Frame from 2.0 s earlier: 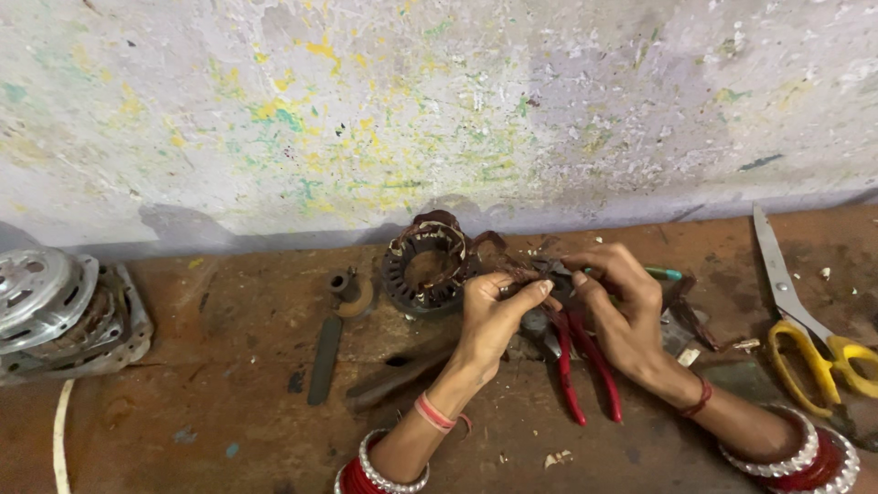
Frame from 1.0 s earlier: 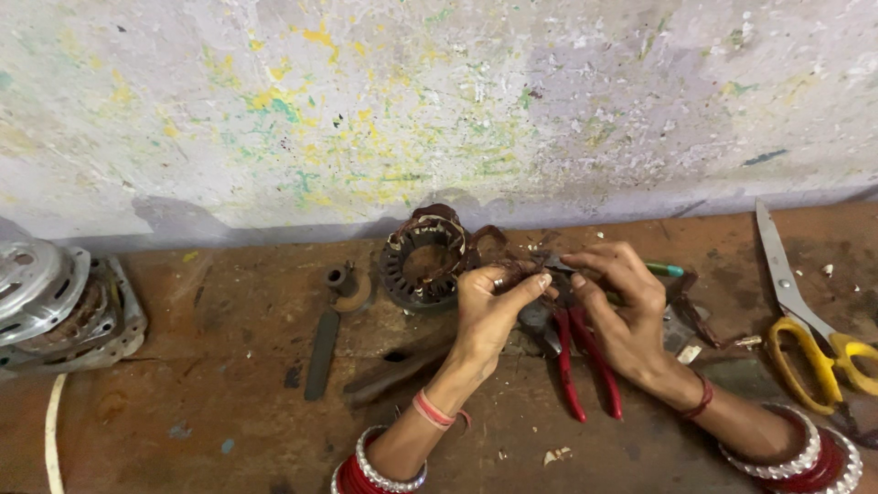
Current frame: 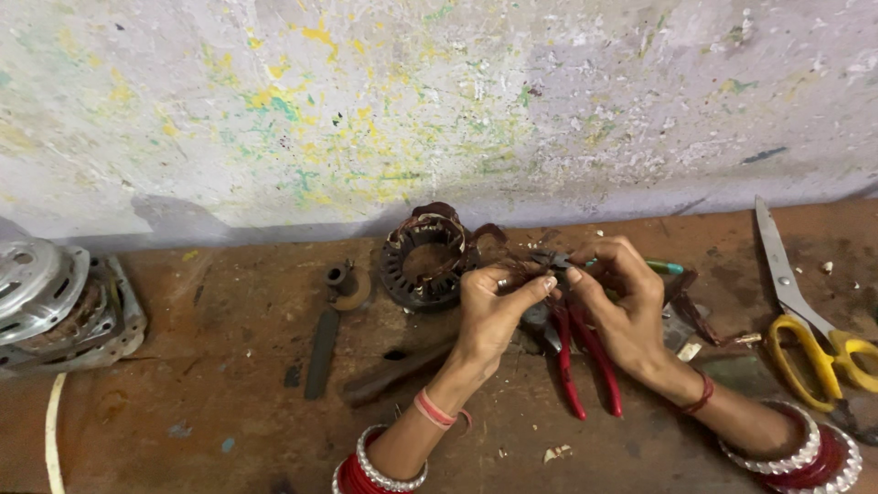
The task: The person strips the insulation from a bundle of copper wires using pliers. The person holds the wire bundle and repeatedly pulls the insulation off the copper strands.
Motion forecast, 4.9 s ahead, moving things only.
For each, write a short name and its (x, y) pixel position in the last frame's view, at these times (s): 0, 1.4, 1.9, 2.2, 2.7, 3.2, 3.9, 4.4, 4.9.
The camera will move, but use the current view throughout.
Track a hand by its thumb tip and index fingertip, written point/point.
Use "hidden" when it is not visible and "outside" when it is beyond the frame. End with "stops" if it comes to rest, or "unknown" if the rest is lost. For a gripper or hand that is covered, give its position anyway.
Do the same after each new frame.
left hand: (549, 285)/(553, 274) (549, 285)/(554, 275) (530, 266)/(538, 271) (534, 268)/(537, 274) (545, 284)/(548, 272) (552, 292)/(554, 278) (543, 282)/(548, 271) (553, 287)/(556, 275) (551, 289)/(553, 277)
right hand: (575, 271)/(578, 259) (574, 273)/(573, 269) (566, 286)/(567, 283) (567, 279)/(571, 278) (575, 279)/(559, 244) (581, 281)/(568, 239) (582, 277)/(569, 253) (566, 278)/(576, 252) (566, 279)/(571, 267)

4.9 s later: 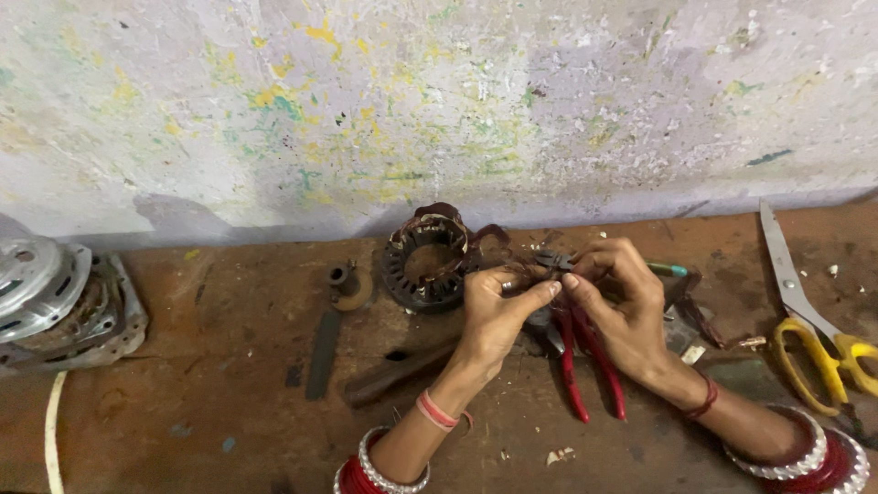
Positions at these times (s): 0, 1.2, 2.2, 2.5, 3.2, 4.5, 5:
left hand: (554, 289)/(557, 277) (544, 277)/(549, 276) (554, 285)/(557, 275) (546, 271)/(549, 280) stops
right hand: (570, 279)/(575, 267) (574, 289)/(577, 284) (579, 275)/(577, 274) (574, 281)/(579, 280) (589, 267)/(581, 262) (594, 266)/(578, 248) (581, 275)/(573, 256)

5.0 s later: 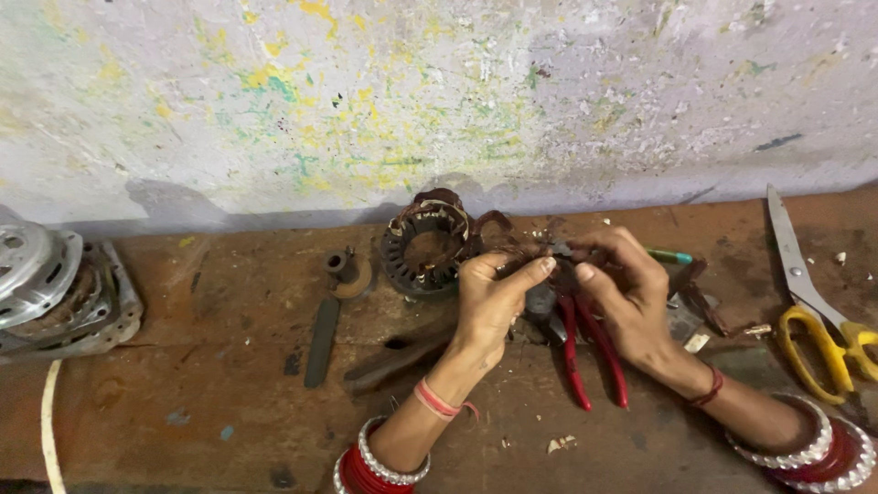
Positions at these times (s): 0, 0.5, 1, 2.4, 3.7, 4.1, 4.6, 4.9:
bundle of copper wires: (551, 257) (545, 254) (547, 256) (564, 268) (581, 269) (574, 270) (543, 257) (538, 255)
left hand: (546, 267)/(547, 262) (535, 251)/(540, 267) (548, 267)/(549, 252) (651, 401)/(657, 349) (583, 248)/(562, 207) (566, 270)/(565, 262) (543, 255)/(544, 255) (538, 248)/(541, 258)
right hand: (583, 265)/(575, 247) (565, 277)/(566, 268) (567, 277)/(564, 230) (585, 246)/(579, 258) (599, 245)/(584, 248) (597, 251)/(580, 247) (562, 279)/(566, 251) (560, 277)/(561, 258)

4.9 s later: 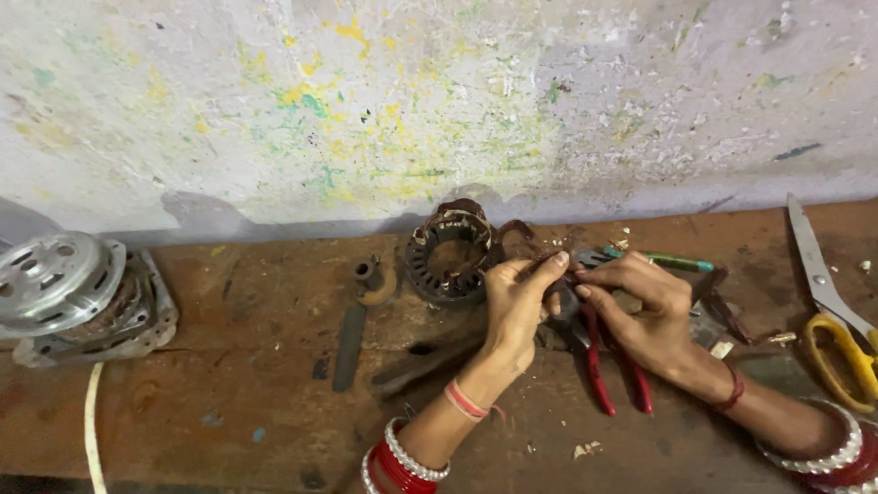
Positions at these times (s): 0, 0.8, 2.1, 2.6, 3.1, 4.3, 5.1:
bundle of copper wires: (562, 266) (554, 267) (571, 272) stops
left hand: (562, 260)/(565, 269) (563, 268)/(560, 268) (572, 280)/(573, 278) (575, 283)/(576, 280) (570, 282)/(572, 278) (563, 272)/(562, 271) (567, 276)/(568, 276)
right hand: (584, 288)/(586, 270) (584, 293)/(583, 278) (617, 253)/(604, 268) (613, 263)/(597, 264) (604, 276)/(596, 273) (616, 275)/(599, 266) (615, 276)/(599, 257)

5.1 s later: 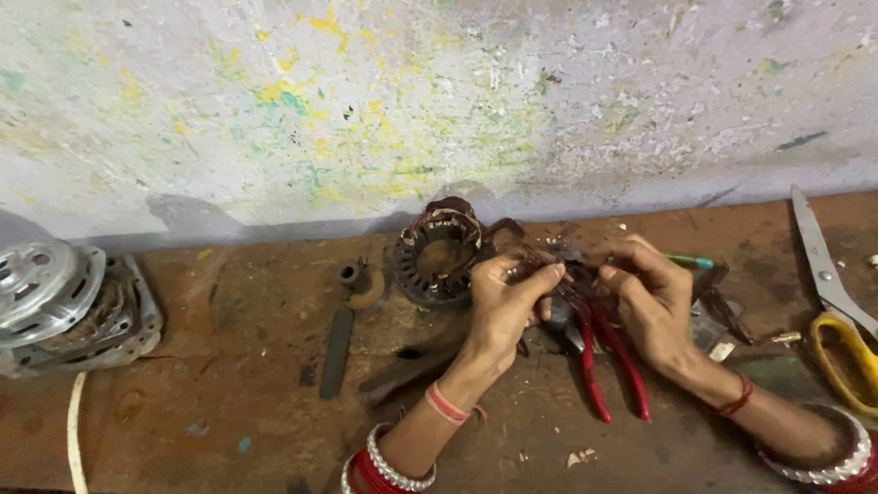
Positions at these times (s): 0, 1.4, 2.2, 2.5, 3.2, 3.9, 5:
right hand: (611, 271)/(594, 251) (609, 260)/(598, 255) (609, 259)/(594, 256) (582, 279)/(577, 277) (598, 260)/(587, 264) (600, 264)/(595, 254) (609, 268)/(594, 249)

